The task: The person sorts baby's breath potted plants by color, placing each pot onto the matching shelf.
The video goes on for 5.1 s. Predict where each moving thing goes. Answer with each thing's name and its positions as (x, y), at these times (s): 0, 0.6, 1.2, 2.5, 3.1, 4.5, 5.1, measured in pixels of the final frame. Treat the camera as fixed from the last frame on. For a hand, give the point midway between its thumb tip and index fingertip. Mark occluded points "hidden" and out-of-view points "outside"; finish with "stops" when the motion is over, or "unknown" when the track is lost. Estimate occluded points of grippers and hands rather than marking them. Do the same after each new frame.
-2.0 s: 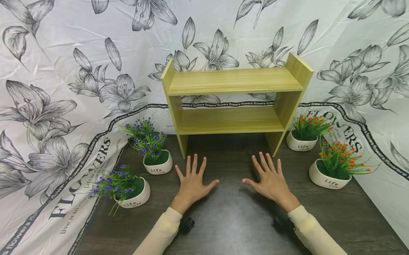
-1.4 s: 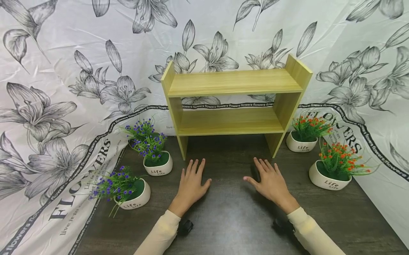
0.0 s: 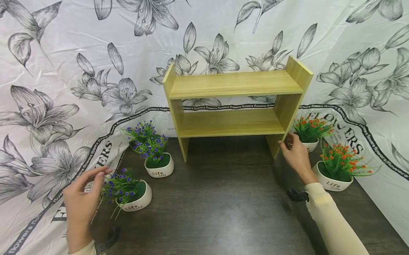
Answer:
purple baby's breath in white pot: (131, 193) (131, 193) (131, 193) (138, 190) (147, 180) (195, 149) (213, 141)
left hand: (102, 171) (93, 182) (111, 200) (134, 197) (140, 186) (187, 155) (207, 145)

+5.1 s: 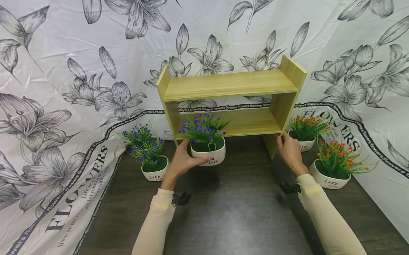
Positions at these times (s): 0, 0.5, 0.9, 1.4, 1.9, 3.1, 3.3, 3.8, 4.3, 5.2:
purple baby's breath in white pot: (207, 144) (224, 138) (236, 133) (249, 126) (254, 121) (266, 114) stops
left hand: (203, 147) (219, 142) (231, 136) (244, 130) (248, 124) (259, 114) (260, 113) (259, 112) (258, 111) (212, 119)

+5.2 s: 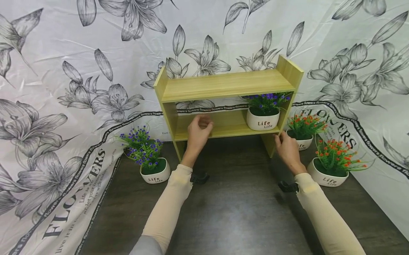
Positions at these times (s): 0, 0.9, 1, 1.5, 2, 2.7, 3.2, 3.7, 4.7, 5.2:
purple baby's breath in white pot: (153, 166) (153, 166) (153, 166) (153, 166) (153, 166) (155, 166) (156, 167) (157, 164) (165, 153) (174, 148)
left hand: (210, 119) (171, 149) (165, 151) (131, 160) (132, 169) (147, 172) (150, 172) (149, 169) (157, 160) (167, 155)

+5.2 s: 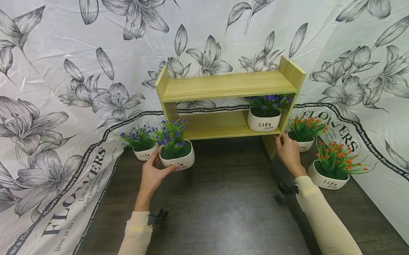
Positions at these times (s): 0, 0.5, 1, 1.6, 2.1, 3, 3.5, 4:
purple baby's breath in white pot: (175, 149) (188, 144) (199, 137) (208, 130) (217, 125) (227, 121) (228, 120) (230, 118)
left hand: (167, 155) (181, 149) (192, 143) (202, 134) (212, 129) (221, 124) (221, 124) (223, 121)

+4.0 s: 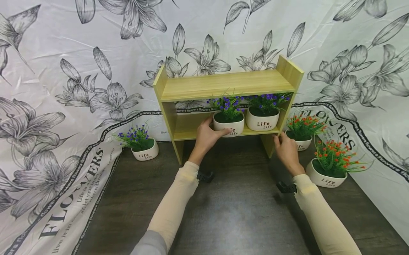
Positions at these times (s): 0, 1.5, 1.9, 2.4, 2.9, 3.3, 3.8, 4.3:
left hand: (222, 120) (221, 116) (219, 117) (205, 120) (176, 121) (154, 131) (141, 143) (135, 151)

